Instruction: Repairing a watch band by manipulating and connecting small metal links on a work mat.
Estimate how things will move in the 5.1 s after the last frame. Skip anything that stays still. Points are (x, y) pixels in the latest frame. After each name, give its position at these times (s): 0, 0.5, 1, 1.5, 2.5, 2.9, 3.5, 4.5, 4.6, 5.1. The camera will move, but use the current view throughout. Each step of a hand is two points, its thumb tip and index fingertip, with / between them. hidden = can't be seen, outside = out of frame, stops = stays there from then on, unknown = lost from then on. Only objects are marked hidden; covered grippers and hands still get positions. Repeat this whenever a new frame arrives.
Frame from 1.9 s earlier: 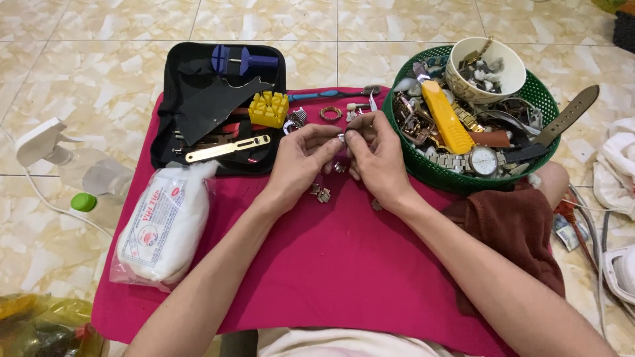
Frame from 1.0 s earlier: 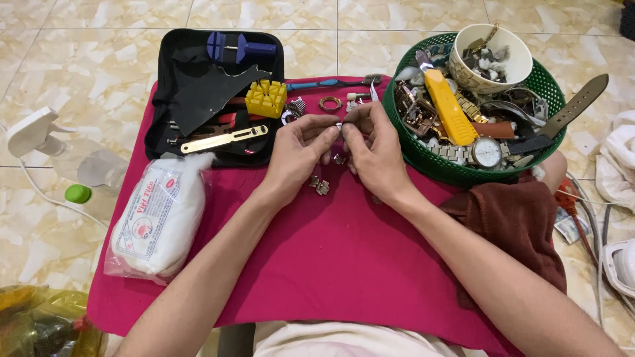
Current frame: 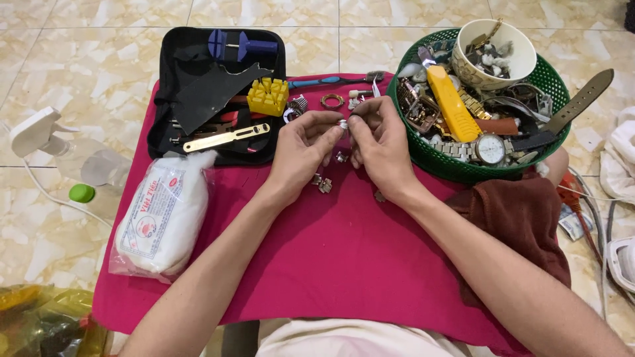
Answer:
small silver watch link: (343, 124) (344, 123) (345, 125) (343, 122) (332, 140) (334, 158) (339, 186) stops
small silver watch link: (340, 157) (340, 157) (340, 157) (340, 157) (340, 157) (340, 160) (346, 178) stops
left hand: (338, 132)/(341, 116) (339, 131)/(341, 115) (340, 132)/(343, 115) (339, 128)/(342, 111) (322, 149)/(330, 137) (332, 173)/(336, 159) (327, 167)/(350, 165) (332, 137)/(336, 117) (332, 141)/(331, 117) (334, 132)/(317, 102)

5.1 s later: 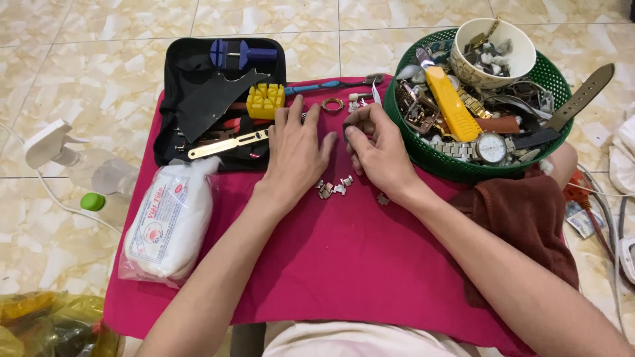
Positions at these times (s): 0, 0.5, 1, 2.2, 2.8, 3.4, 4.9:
ridged silver watch band piece: hidden hidden hidden (326, 114) (333, 122) (340, 127) (339, 130)
left hand: (333, 136)/(316, 107) (330, 130)/(328, 116) (318, 130)/(321, 124) (320, 116)/(329, 102) (326, 124)/(336, 110) (335, 131)/(338, 119) (333, 134)/(340, 122)

